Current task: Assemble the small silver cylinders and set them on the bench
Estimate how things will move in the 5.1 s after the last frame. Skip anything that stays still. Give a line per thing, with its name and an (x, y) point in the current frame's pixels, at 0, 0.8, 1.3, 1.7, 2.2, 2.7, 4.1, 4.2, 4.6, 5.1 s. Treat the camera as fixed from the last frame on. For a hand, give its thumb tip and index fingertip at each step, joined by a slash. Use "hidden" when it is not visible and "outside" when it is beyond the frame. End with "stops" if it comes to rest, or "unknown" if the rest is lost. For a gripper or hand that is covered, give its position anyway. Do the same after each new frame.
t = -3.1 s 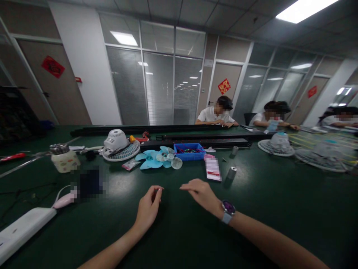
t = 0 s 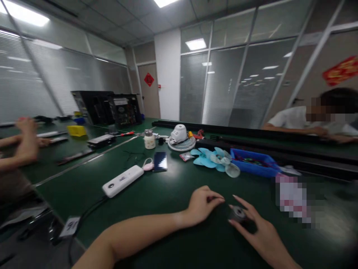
small silver cylinder motor: (239, 215) outside outside outside outside outside outside outside outside (275, 239)
left hand: (189, 200)/(190, 199) (187, 205)/(188, 202) (180, 190)/(179, 192) (181, 191)/(180, 193) (183, 193)/(181, 193) (183, 193)/(181, 194) (184, 194)/(181, 194) (184, 195)/(182, 195) (190, 201)/(188, 196) (195, 209)/(198, 203)
right hand: (197, 221)/(199, 195) (324, 226)/(341, 222) (188, 213)/(183, 202) (199, 207)/(189, 202) (334, 217)/(319, 210) (337, 218)/(322, 211) (336, 226)/(334, 218) (334, 230)/(337, 221) (270, 220)/(269, 205) (195, 220)/(195, 193)

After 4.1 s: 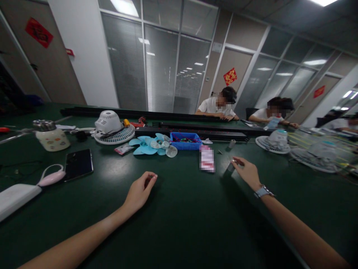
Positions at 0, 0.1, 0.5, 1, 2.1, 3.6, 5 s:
small silver cylinder motor: (231, 167) (232, 166) (209, 169) (165, 186) (185, 176) (229, 165) (208, 170)
left hand: (119, 177)/(119, 178) (120, 178)/(119, 178) (124, 181)/(124, 177) (127, 186)/(131, 180) (122, 186)/(123, 187) (118, 176)/(119, 175) (124, 183)/(125, 178)
right hand: (197, 162)/(197, 158) (197, 164)/(198, 159) (173, 171)/(174, 162) (128, 195)/(128, 172) (150, 181)/(154, 158) (168, 162)/(167, 161) (169, 171)/(170, 160)

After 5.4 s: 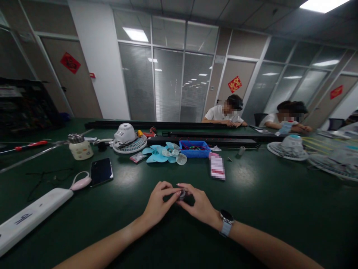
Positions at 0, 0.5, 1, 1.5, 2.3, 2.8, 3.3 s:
small silver cylinder motor: (182, 195) (183, 197) (245, 171) (248, 176) (248, 176) (248, 177) (199, 191)
left hand: (142, 195)/(146, 191) (137, 190)/(138, 188) (138, 194)/(138, 189) (129, 181)/(130, 181) (130, 181)/(130, 182) (131, 183)/(131, 183) (142, 197)/(142, 188)
right hand: (143, 204)/(141, 185) (142, 206)/(142, 181) (200, 170)/(206, 160) (160, 188)/(158, 181) (208, 165)/(208, 166) (205, 169)/(206, 167) (159, 194)/(157, 177)

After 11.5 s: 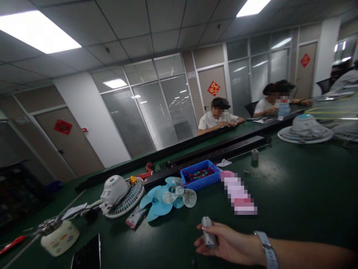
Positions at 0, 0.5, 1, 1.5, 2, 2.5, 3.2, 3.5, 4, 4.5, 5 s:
small silver cylinder motor: (209, 232) (203, 227) (196, 223) (195, 223) (195, 223) (196, 224) (196, 222) (194, 225) (194, 233) (195, 234) (198, 221)
right hand: (168, 226)/(162, 228) (168, 227)/(162, 230) (167, 221)/(160, 229) (167, 221)/(159, 229) (167, 222)/(159, 228) (166, 220)/(159, 227) (169, 215)/(160, 233) (168, 226)/(160, 228) (170, 244)/(160, 235) (167, 232)/(158, 235) (170, 213)/(159, 231)

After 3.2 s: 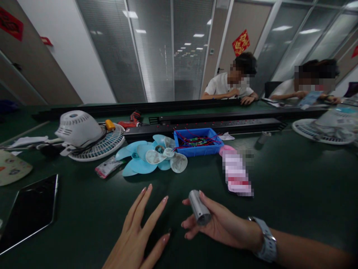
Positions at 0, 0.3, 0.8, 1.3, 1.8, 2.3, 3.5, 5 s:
small silver cylinder motor: (199, 208) (195, 210) (196, 222) (197, 223) (202, 206) (202, 204) (202, 202) (198, 222)
right hand: (163, 190)/(145, 204) (161, 204)/(146, 198) (160, 227)/(146, 208) (159, 212)/(142, 207) (164, 187)/(145, 201) (164, 186)/(148, 200) (164, 183)/(151, 199) (160, 254)/(146, 212)

